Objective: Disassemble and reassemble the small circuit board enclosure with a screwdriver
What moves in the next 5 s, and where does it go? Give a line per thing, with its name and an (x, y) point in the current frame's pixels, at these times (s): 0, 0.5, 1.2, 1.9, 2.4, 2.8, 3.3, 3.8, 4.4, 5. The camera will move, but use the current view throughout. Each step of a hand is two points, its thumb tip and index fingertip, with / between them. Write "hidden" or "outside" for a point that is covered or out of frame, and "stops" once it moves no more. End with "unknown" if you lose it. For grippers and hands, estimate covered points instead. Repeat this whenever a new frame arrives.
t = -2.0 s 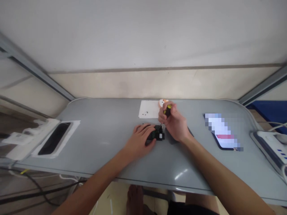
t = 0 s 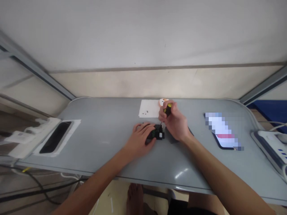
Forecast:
black and yellow screwdriver: (166, 115) (165, 116) (165, 115) (174, 109) (176, 109) (176, 109) (160, 116) (158, 117) (147, 112) (149, 111)
left hand: (154, 138)/(156, 131) (154, 138)/(156, 131) (154, 138)/(157, 131) (153, 124)/(153, 126) (158, 112)/(158, 113) (160, 136)/(161, 122) (142, 125)/(145, 124) (143, 126)/(147, 126) stops
right hand: (172, 101)/(167, 110) (171, 102)/(165, 110) (171, 102)/(166, 110) (187, 94)/(180, 102) (189, 93)/(183, 101) (191, 91)/(183, 100) (170, 104)/(165, 112) (171, 105)/(164, 112) (146, 97)/(147, 103) (151, 94)/(150, 99)

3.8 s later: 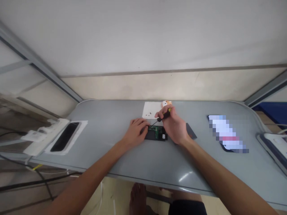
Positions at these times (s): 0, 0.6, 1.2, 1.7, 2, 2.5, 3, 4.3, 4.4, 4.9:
black and yellow screwdriver: (161, 118) (150, 114) (153, 112) (154, 113) (155, 113) (151, 113) (153, 111) (151, 112) stops
right hand: (173, 107)/(167, 114) (150, 99)/(150, 105) (154, 96)/(153, 101) (154, 96)/(153, 101) (156, 93)/(154, 100) (152, 97)/(150, 102) (154, 95)/(154, 102) (153, 97)/(148, 99) (156, 95)/(152, 100) (154, 96)/(153, 102)

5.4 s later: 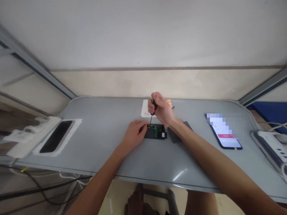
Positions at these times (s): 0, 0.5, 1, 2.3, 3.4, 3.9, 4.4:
right hand: (155, 93)/(154, 100) (154, 95)/(157, 100) (155, 92)/(152, 101) (150, 97)/(149, 103) (157, 92)/(152, 99) (154, 93)/(147, 100) (154, 95)/(150, 98)

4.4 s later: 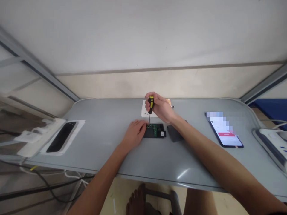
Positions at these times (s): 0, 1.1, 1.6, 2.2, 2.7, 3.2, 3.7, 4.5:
right hand: (152, 95)/(148, 99) (154, 93)/(153, 99) (154, 95)/(155, 101) (151, 96)/(153, 100) stops

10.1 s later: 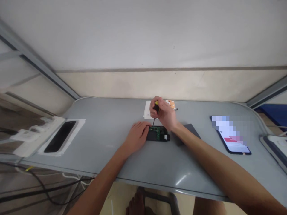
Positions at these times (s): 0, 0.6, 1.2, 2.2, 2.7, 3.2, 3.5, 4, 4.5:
left hand: (147, 128)/(151, 129) (147, 127)/(151, 128) (147, 127)/(151, 128) (143, 122)/(140, 112) (141, 122)/(139, 109) (147, 127)/(150, 126) stops

